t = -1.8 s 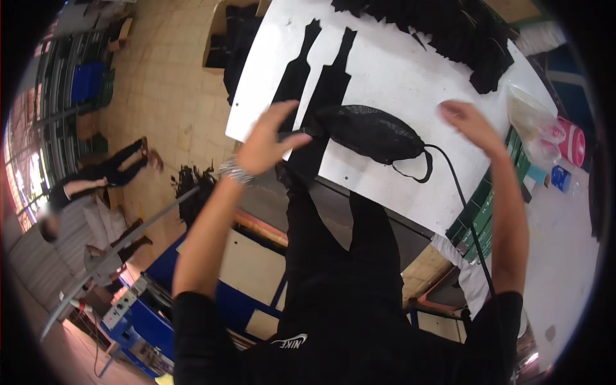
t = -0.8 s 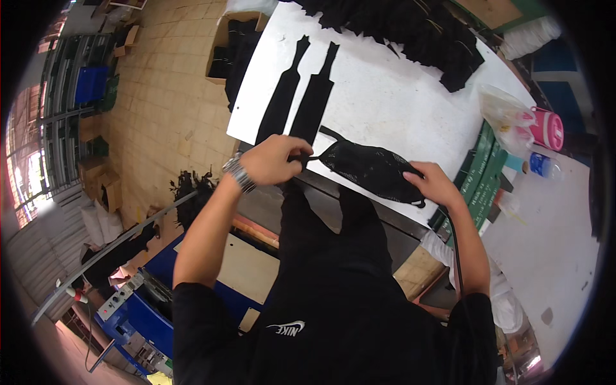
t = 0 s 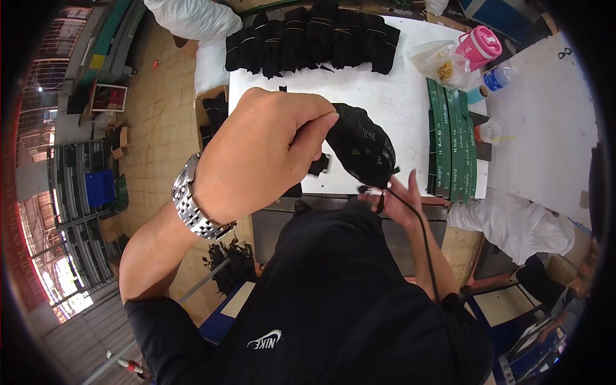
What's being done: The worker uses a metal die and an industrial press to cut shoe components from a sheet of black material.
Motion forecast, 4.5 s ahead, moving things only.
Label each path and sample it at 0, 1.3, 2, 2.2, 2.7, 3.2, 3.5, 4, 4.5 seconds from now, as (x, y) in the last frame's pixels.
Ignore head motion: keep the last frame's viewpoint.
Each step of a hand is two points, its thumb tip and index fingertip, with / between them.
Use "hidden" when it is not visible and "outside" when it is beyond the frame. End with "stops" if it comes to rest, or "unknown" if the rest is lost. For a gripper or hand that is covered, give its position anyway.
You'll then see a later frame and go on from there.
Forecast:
black waist pouch: (361, 144) (417, 161) (422, 256) (430, 255) (395, 256) hidden hidden hidden hidden
left hand: (329, 121)/(329, 125) (233, 140)/(230, 128) (311, 255)/(310, 250) (287, 259)/(285, 254) (208, 206)/(209, 200) (241, 237)/(244, 232) (233, 265)/(238, 266) (275, 228)/(277, 223) (287, 220)/(287, 222)
right hand: (417, 168)/(375, 167) (460, 81)/(433, 110) (487, 216)/(465, 224) (492, 229)/(484, 222) (429, 217)/(424, 225) (397, 304)/(391, 307) (420, 295)/(416, 310) (402, 272)/(403, 274) (387, 262)/(373, 266)

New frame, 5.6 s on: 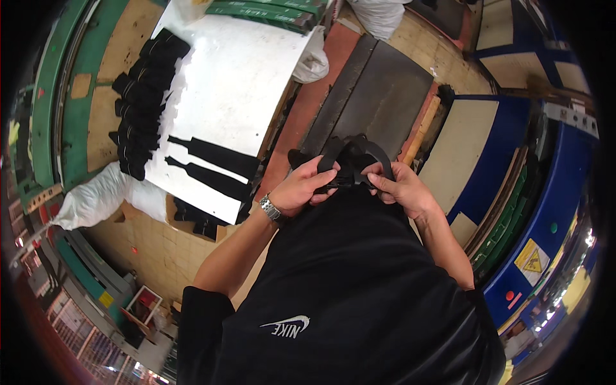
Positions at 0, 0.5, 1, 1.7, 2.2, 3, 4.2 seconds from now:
left hand: (335, 171)/(338, 173) (409, 160)/(406, 159) (416, 138)/(409, 139) (466, 169)/(458, 178) (457, 164)/(454, 159) (458, 153)/(448, 155) (459, 152)/(453, 155)
right hand: (370, 177)/(365, 177) (422, 172)/(418, 173) (422, 148)/(417, 150) (447, 151)/(437, 168) (455, 133)/(457, 129) (467, 169)/(479, 164) (459, 164)/(464, 159)

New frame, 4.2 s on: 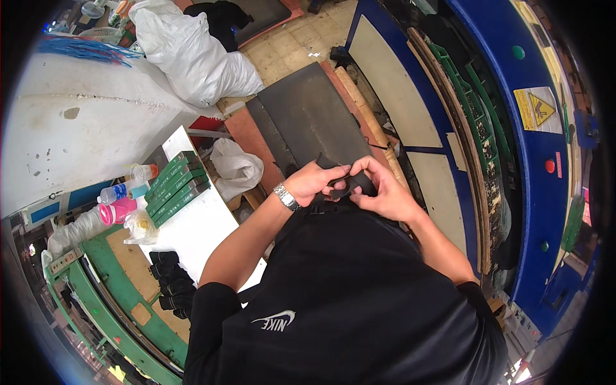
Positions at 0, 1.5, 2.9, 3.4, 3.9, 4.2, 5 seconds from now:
left hand: (349, 166)/(348, 175) (346, 170)/(342, 174) (326, 169)/(326, 174) (321, 159)/(333, 161) (328, 167)/(330, 175) (367, 180)/(365, 169) (368, 174)/(368, 179)
right hand: (351, 190)/(352, 176) (361, 177)/(368, 185) (360, 170)/(367, 177) (366, 158)/(365, 167) (388, 171)/(384, 179) (364, 161)/(370, 166) (374, 184)/(376, 185)

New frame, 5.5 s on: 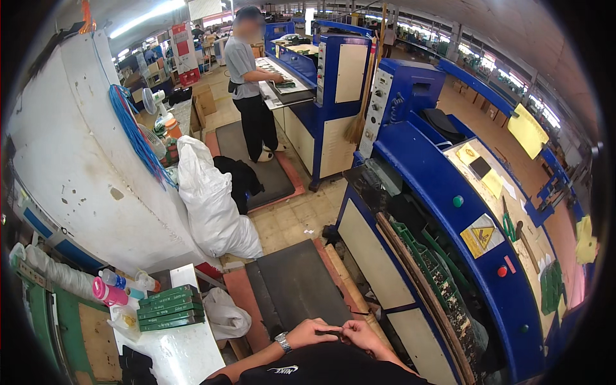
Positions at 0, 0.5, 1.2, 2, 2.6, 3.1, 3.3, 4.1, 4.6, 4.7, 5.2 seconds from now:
left hand: (335, 337)/(342, 328) (337, 330)/(340, 324) (338, 332)/(341, 321) (334, 326)/(332, 330) (329, 323)/(334, 331) (328, 331)/(328, 340) (322, 336)/(323, 336) (316, 342)/(314, 339) (323, 345)/(321, 341) (317, 344)/(316, 342) (304, 344)/(305, 341)
right hand: (340, 329)/(341, 333) (337, 341)/(340, 336) (339, 332)/(336, 337) (331, 339)/(331, 338) (332, 333)/(335, 328) (337, 345)/(340, 342) (337, 340)/(338, 337) (338, 346)/(341, 345) (349, 346)/(350, 341) (348, 348)/(348, 344) (335, 349)/(334, 348)

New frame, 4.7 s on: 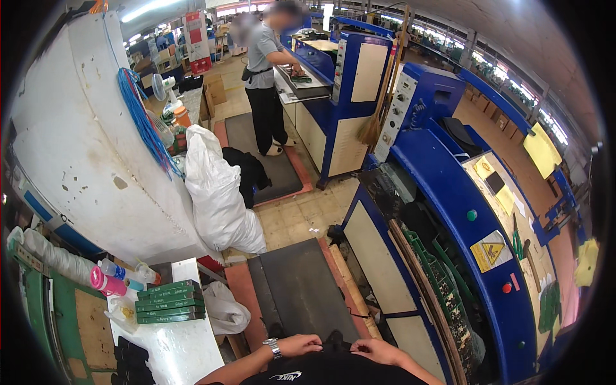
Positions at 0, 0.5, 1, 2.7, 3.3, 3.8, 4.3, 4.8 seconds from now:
long green metal cutting die: hidden hidden hidden (452, 274) (452, 274) (446, 270) (441, 257) (467, 300)
sliding press table with wooden edge: (433, 274) (433, 274) (433, 274) (439, 297) (421, 286) (426, 276) (424, 263) (413, 308)
left hand: (322, 349)/(320, 346) (308, 348)/(308, 345) (292, 350)/(296, 342) (406, 280)/(414, 275) (402, 287)/(394, 282) (413, 296)/(402, 294) (419, 292)/(413, 294) (397, 305)/(384, 308)
right hand: (352, 354)/(352, 350) (339, 355)/(338, 353) (353, 348)/(353, 347) (436, 344)/(450, 341) (457, 325)/(460, 328) (450, 288)/(456, 269) (453, 285)/(456, 267) (468, 325)/(478, 304)

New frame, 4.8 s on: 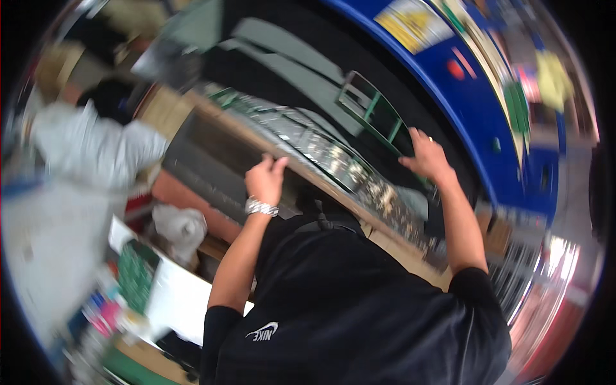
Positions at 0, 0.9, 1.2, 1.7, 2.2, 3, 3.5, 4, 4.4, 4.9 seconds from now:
long green metal cutting die: (390, 130) (394, 171) (389, 175) (384, 172) (384, 167) (383, 169) (370, 169) (388, 170) stops
long green metal cutting die: (274, 125) (274, 125) (274, 125) (274, 125) (274, 125) (274, 125) (278, 148) (293, 153) (325, 47) (389, 142)
sliding press table with wooden edge: (322, 144) (390, 196) stops
left hand: (285, 159)/(273, 168) (351, 156)/(353, 127) (344, 156)/(349, 125) (340, 152)/(341, 126) (339, 151)/(341, 125) (347, 155)/(354, 127) (311, 155)/(318, 139) (322, 150)/(332, 144) (395, 78)/(403, 70) (407, 93)/(407, 83)
right hand: (403, 163)/(411, 131) (419, 198)/(431, 181) (433, 223)/(440, 219) (431, 221)/(435, 219) (439, 217)/(443, 215) (434, 219)/(437, 217) (436, 221)/(437, 219) (408, 205)/(413, 199) (421, 205)/(431, 196) (428, 209)/(450, 192)

